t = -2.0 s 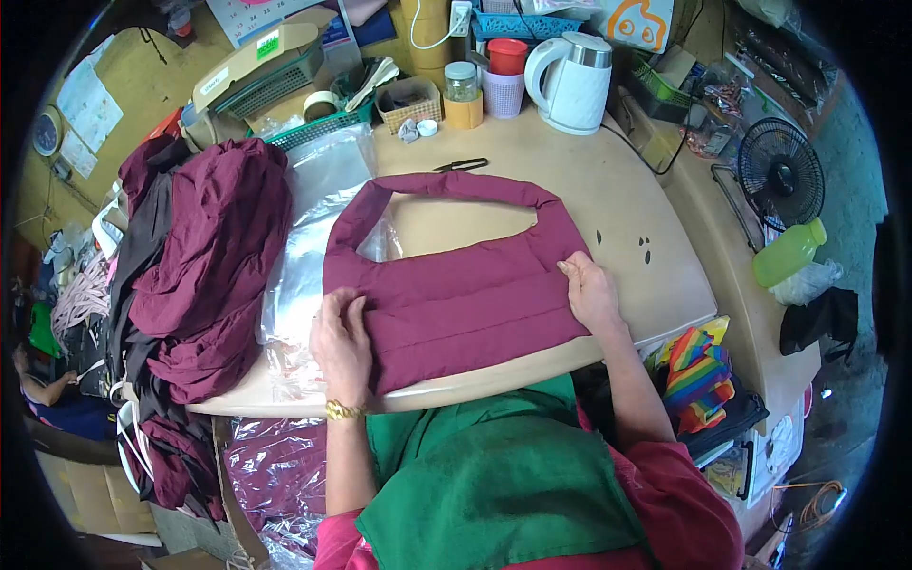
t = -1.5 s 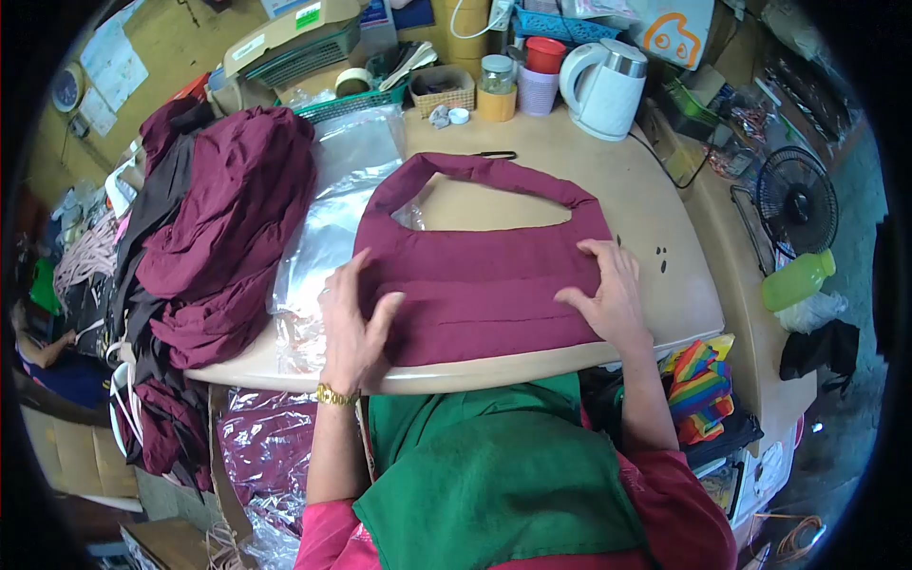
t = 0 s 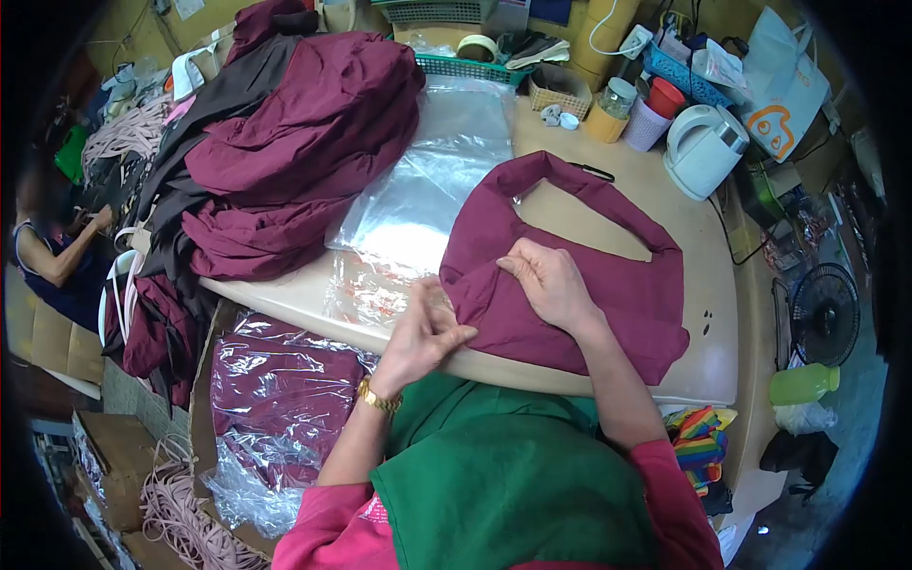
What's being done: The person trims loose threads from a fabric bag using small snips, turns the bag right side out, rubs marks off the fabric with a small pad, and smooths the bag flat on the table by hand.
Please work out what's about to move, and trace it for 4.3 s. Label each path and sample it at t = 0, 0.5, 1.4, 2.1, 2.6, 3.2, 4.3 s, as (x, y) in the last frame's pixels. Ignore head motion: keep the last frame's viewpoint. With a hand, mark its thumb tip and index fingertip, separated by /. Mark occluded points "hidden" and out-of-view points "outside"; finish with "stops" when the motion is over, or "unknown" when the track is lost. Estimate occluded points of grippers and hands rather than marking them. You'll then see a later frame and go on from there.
maroon fabric shoulder bag: (570, 302) (574, 303) (562, 288) (568, 279) (575, 314) (559, 293) (533, 299)
left hand: (478, 336)/(455, 289) (516, 323)/(534, 278) (437, 313)/(445, 311) (508, 305)/(503, 253) (543, 249)/(519, 215) (441, 179)/(468, 174) (463, 274)/(456, 208)
right hand: (504, 257)/(518, 262) (561, 364)/(567, 317) (671, 363)/(674, 358) (589, 311)/(615, 272) (628, 269)/(618, 251) (680, 239)/(645, 210) (667, 221)/(616, 211)

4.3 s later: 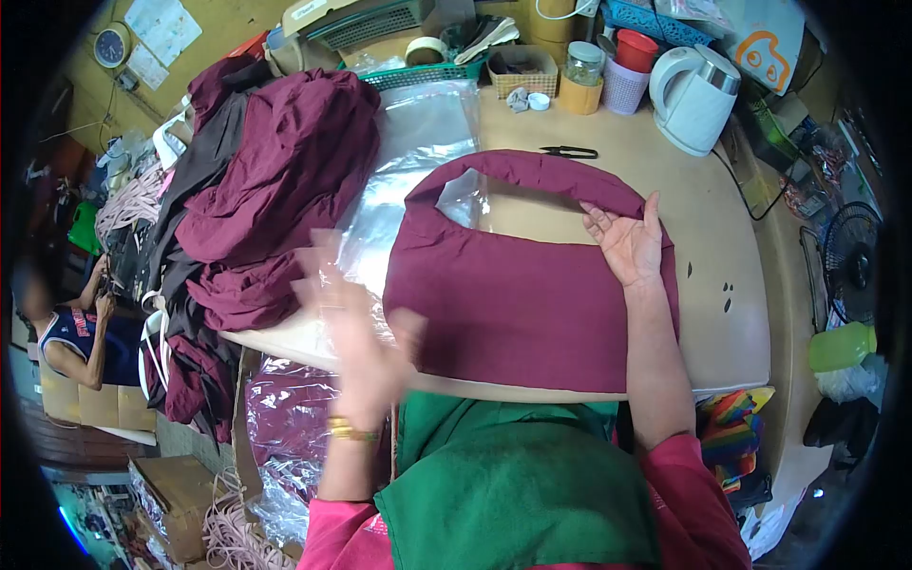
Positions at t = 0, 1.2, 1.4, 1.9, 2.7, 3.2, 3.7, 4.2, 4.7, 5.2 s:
maroon fabric shoulder bag: (520, 306) (559, 317) (557, 323) (545, 322) (514, 346) (522, 334) (531, 328) (535, 326) (539, 323) (535, 343)
small grey cleaning pad: (517, 100) (517, 100) (517, 100) (517, 100) (517, 100) (517, 100) (517, 100) (517, 109) (533, 98) (540, 293)
left hand: (411, 309)/(382, 248) (434, 369)/(439, 354) (437, 361)/(428, 310) (412, 365)/(428, 334) (491, 255)/(475, 226) (423, 227)/(438, 231) (539, 353)/(532, 292) unknown
right hand: (657, 192)/(601, 191) (473, 371)/(470, 307) (464, 392)/(462, 310) (462, 409)/(448, 379) (544, 264)/(553, 237) (612, 209)/(580, 207) (533, 128)/(527, 122) (521, 105)/(517, 100) (535, 91)/(535, 90) (557, 309)/(553, 307)

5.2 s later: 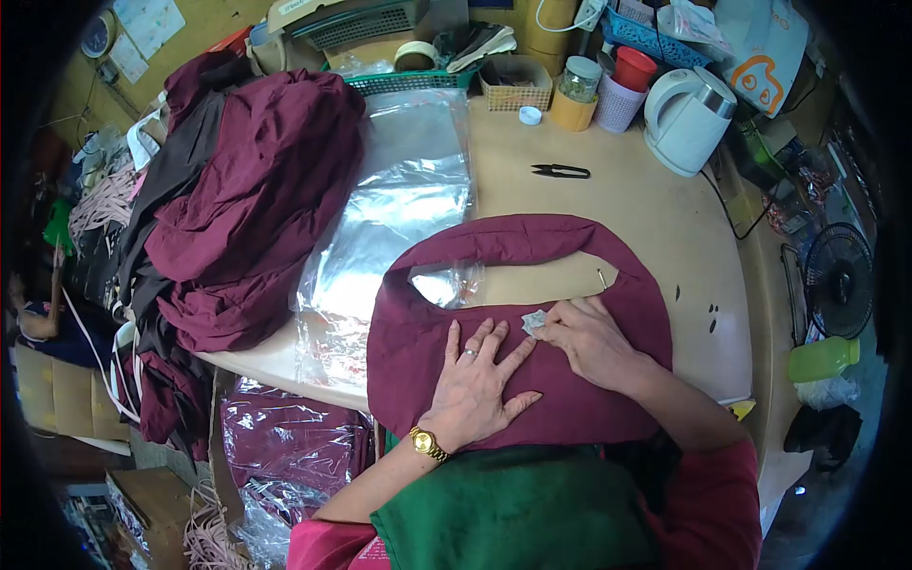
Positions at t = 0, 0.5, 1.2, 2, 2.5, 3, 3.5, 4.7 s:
small grey cleaning pad: (534, 322) (536, 312) (542, 312) (538, 305) (509, 310) (534, 298) (560, 287) (594, 300)
left hand: (536, 395)/(529, 337) (537, 396)/(532, 339) (548, 387)/(526, 342) (549, 387)/(541, 340) (548, 388)/(539, 343) (533, 393)/(525, 350) (526, 382)/(519, 339) (499, 373)/(515, 338)
right hand: (552, 339)/(547, 336) (547, 322)/(542, 318) (555, 327)/(552, 320) (542, 317)/(541, 314) (522, 316)/(517, 312) (576, 285)/(568, 280) (561, 290)/(564, 287) (594, 299)/(592, 301)

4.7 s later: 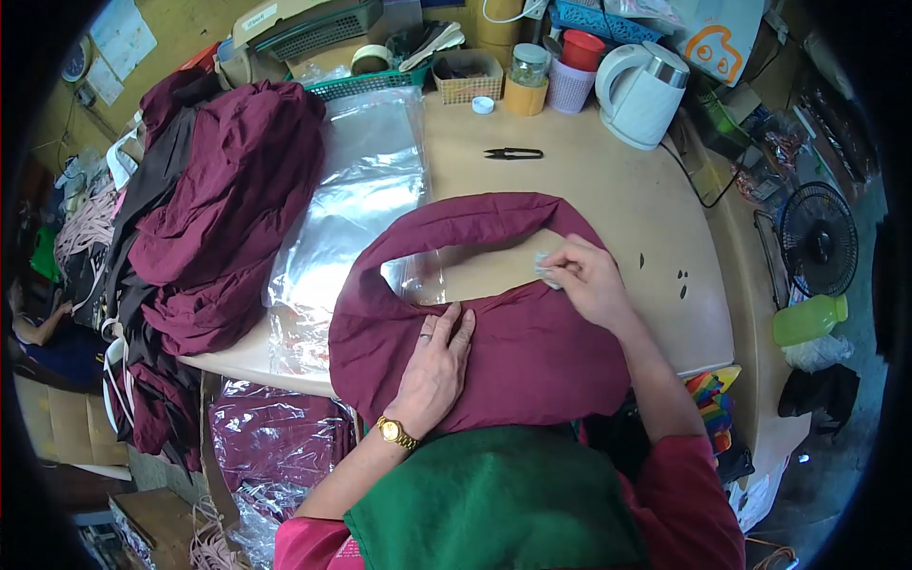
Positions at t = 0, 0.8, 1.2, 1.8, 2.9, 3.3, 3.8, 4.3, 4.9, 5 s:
maroon fabric shoulder bag: (492, 359) (488, 362) (487, 362) (515, 367) (518, 361) stops
small grey cleaning pad: (546, 268) (496, 300) (497, 303) (519, 306) (445, 277) (440, 278) (448, 272) (440, 283) (477, 273) (459, 276)
left hand: (461, 348)/(473, 313) (468, 351)/(469, 316) (470, 349)/(471, 315) (459, 272)/(462, 255) (442, 301)/(434, 241) (442, 293)/(438, 240) (451, 299)/(437, 243) (441, 304)/(437, 245) (450, 297)/(433, 242) (448, 297)/(433, 241)
right hand: (549, 268)/(546, 270) (505, 302)/(503, 304) (504, 301)/(503, 303) (526, 316)/(527, 314) (449, 275)/(456, 280) (448, 272)/(451, 274) (451, 267)/(451, 263) (449, 280)/(446, 279) (485, 278)/(486, 277) (466, 282)/(468, 279)

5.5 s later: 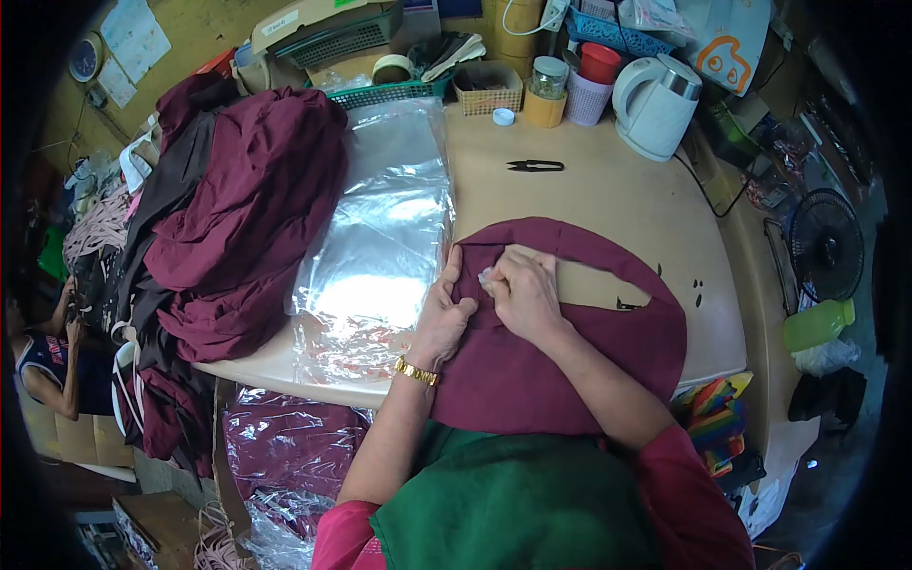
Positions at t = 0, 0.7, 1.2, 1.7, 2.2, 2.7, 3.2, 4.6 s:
maroon fabric shoulder bag: (546, 368) (544, 367) (549, 368) (534, 366) (515, 363) (493, 368) (487, 370) (485, 371)
small grey cleaning pad: (486, 279) (482, 275) (485, 296) (478, 273) (565, 265) (556, 205) (553, 204) (550, 277)
right hand: (494, 282)/(493, 283) (488, 275)/(488, 276) (492, 295)/(490, 298) (482, 275)/(485, 275) (572, 268)/(569, 265) (563, 201)/(560, 200) (562, 198)/(563, 197) (554, 279)/(555, 276)

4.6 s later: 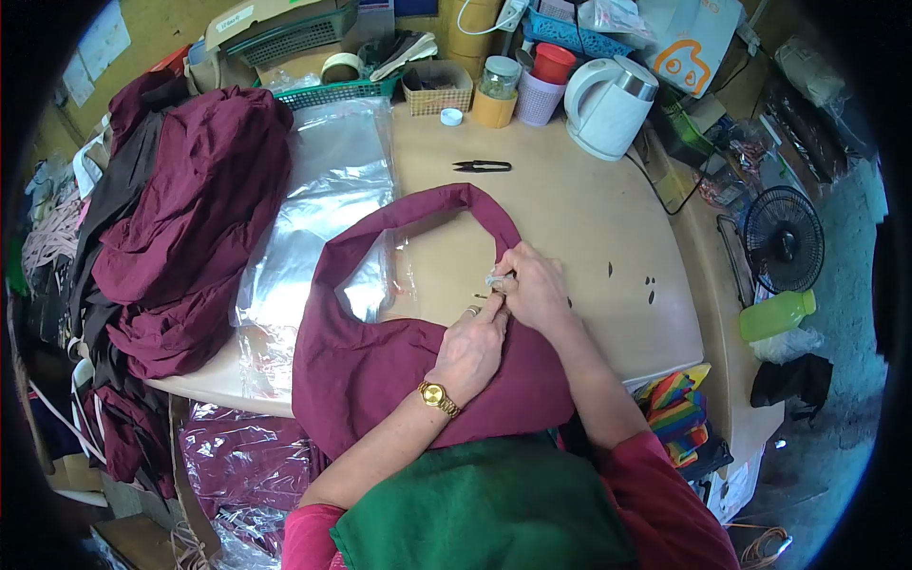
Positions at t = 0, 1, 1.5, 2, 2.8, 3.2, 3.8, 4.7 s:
maroon fabric shoulder bag: (435, 378) (431, 376) (432, 378) (435, 377) (438, 376) (463, 374) (488, 337) (496, 324)
small grey cleaning pad: (497, 279) (495, 285) (506, 256) (514, 254) (501, 141) stops
left hand: (496, 332)/(502, 311) (510, 304)/(481, 303) (508, 305)/(482, 304) (507, 307)/(482, 304) (507, 304)/(488, 305) (427, 222)/(423, 216) (461, 316)/(458, 266) (355, 378)/(360, 381)
right hand: (502, 281)/(502, 278) (499, 284)/(499, 275) (516, 255)/(516, 251) (521, 257)/(525, 259) (503, 235)/(520, 220) (506, 363)/(522, 309) (548, 283)/(555, 254) (625, 337)/(633, 333)

